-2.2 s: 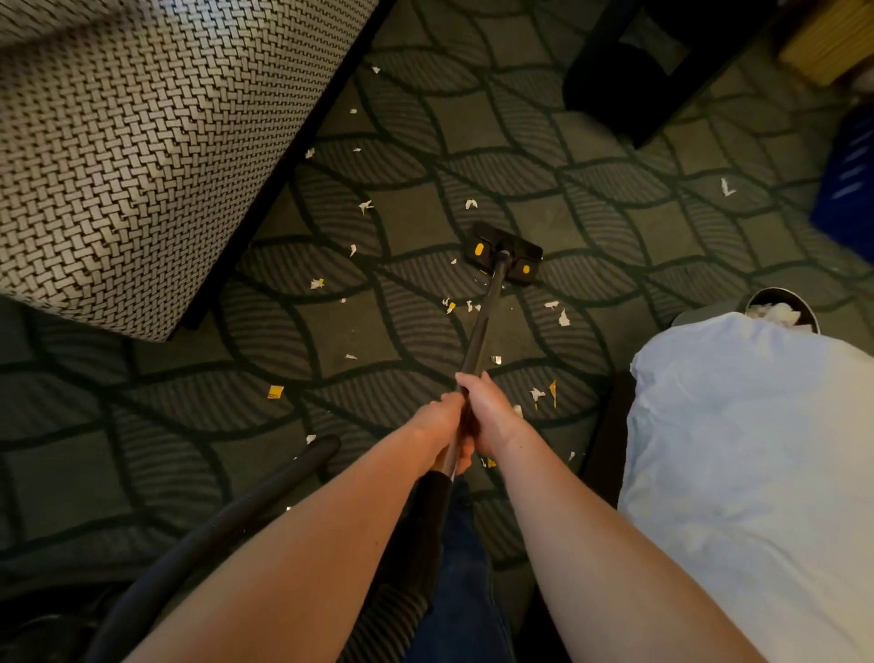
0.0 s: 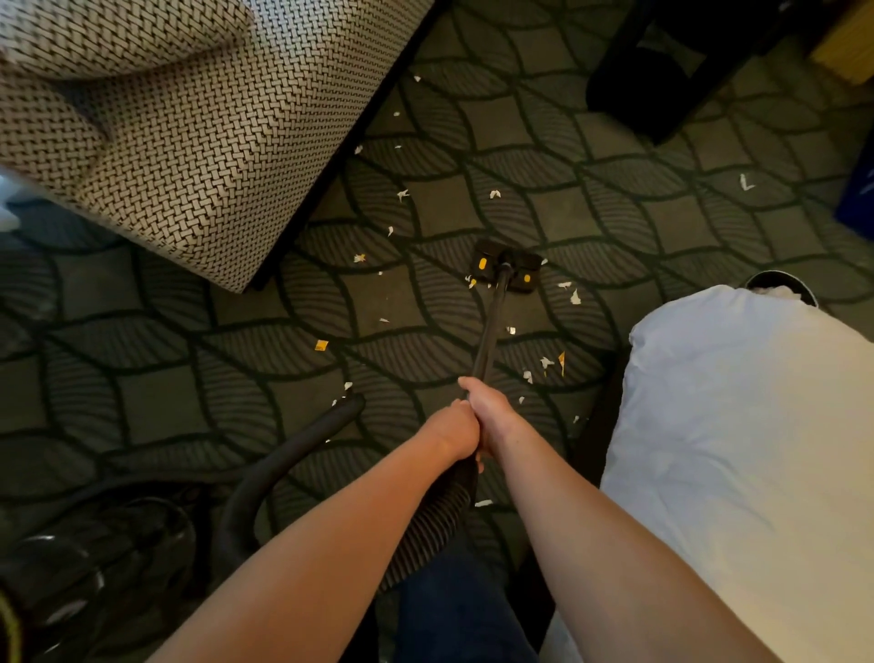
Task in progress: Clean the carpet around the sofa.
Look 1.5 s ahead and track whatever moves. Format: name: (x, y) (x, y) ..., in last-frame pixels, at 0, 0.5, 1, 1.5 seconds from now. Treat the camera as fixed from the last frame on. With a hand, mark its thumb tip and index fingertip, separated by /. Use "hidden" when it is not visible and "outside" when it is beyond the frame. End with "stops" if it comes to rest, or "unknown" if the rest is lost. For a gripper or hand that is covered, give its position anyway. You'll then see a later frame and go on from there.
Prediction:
vacuum cleaner wand with black floor head: (485, 350) (427, 401) (398, 424) (434, 329)
right hand: (459, 382)/(460, 398) (390, 435)/(393, 446) (367, 458)/(376, 464) (405, 370)/(414, 370)

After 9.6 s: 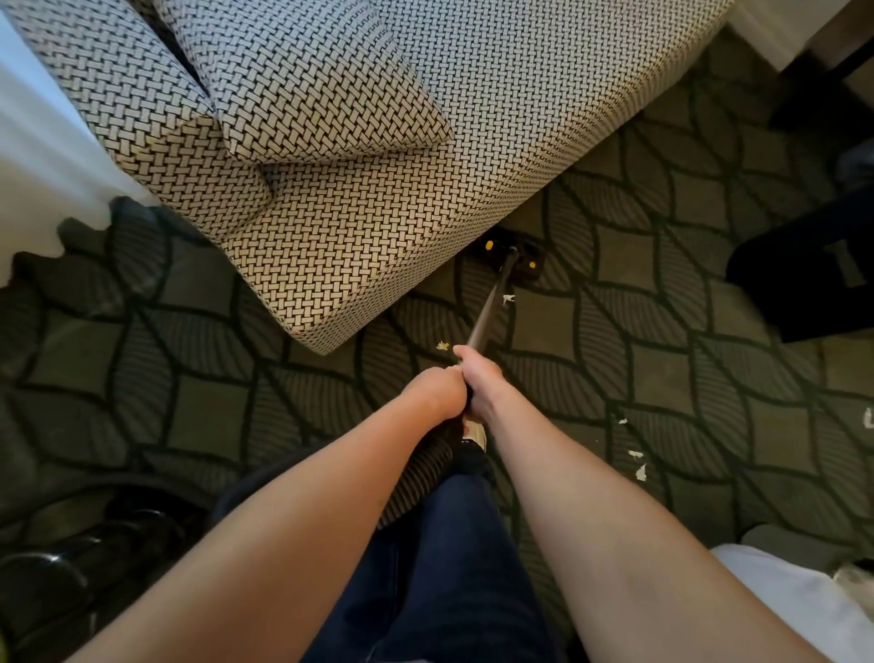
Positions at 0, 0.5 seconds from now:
vacuum cleaner wand with black floor head: (483, 325) (472, 347)
right hand: (449, 347)/(454, 364) (442, 378)/(447, 391)

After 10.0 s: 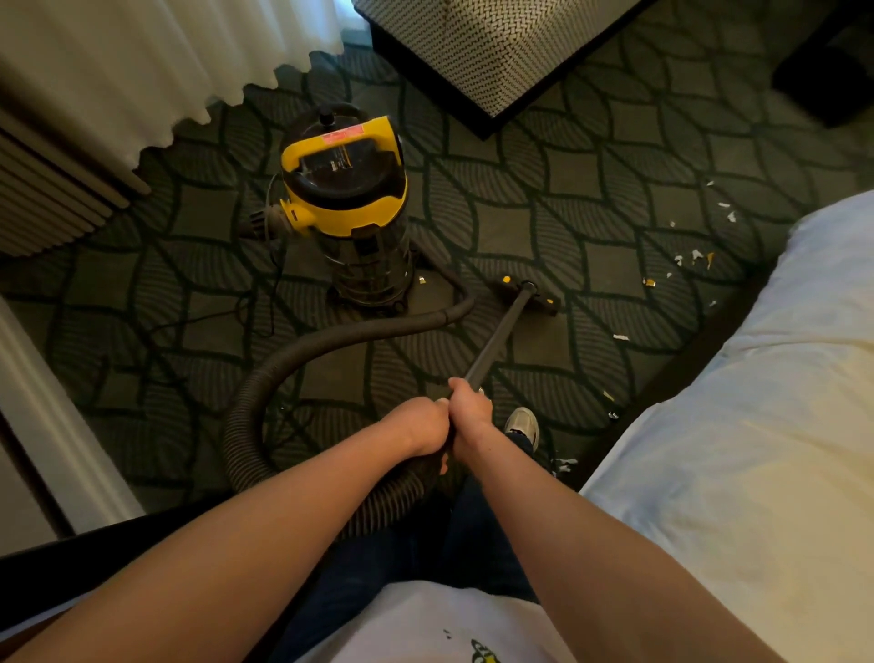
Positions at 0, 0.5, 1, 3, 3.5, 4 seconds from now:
vacuum cleaner wand with black floor head: (489, 355) (589, 303) (749, 223) (828, 136) (819, 170) (794, 203)
right hand: (448, 385)/(451, 394) (553, 322)/(550, 337) (716, 246)/(702, 262) (813, 145)/(796, 164) (805, 179)/(787, 199) (780, 216)/(764, 235)

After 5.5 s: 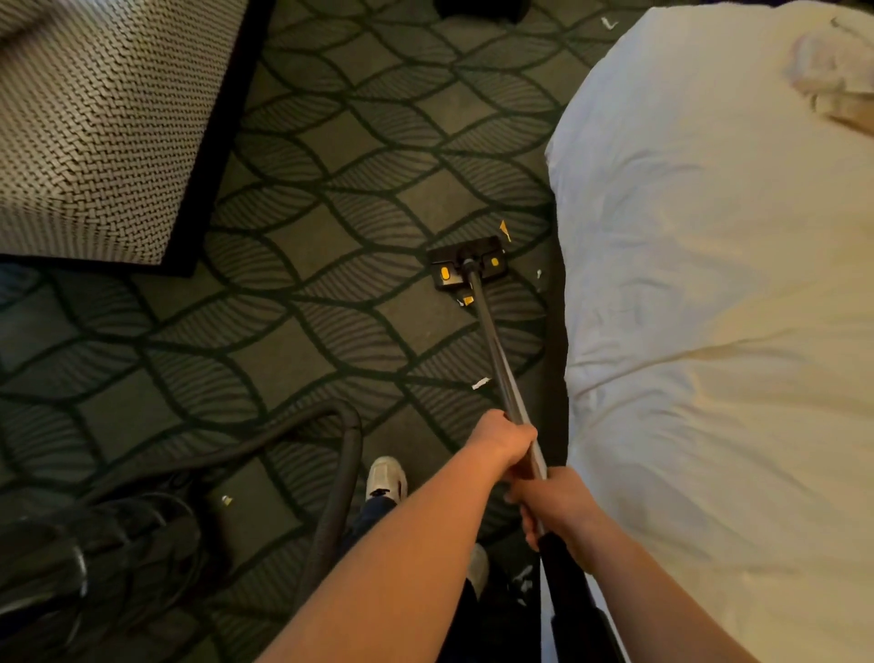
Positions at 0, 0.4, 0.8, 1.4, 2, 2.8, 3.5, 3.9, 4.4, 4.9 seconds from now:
vacuum cleaner wand with black floor head: (504, 376) (520, 339) (527, 298) (507, 338) (516, 416) (523, 540) (489, 527) (441, 383) (425, 324) (431, 353)
left hand: (531, 427)/(517, 423) (543, 405)/(528, 390) (541, 348)/(518, 325) (516, 385)/(501, 370) (526, 469)/(511, 454) (535, 598)/(518, 568) (506, 582)/(480, 577) (460, 431)/(449, 435) (440, 366)/(434, 369) (451, 391)/(442, 395)
right hand: (513, 505)/(517, 505) (521, 477)/(518, 471) (511, 398)/(508, 400) (481, 440)/(480, 437) (486, 530)/(486, 527) outside outside (419, 505)/(418, 498) (410, 416)/(417, 412) (417, 448)/(417, 444)

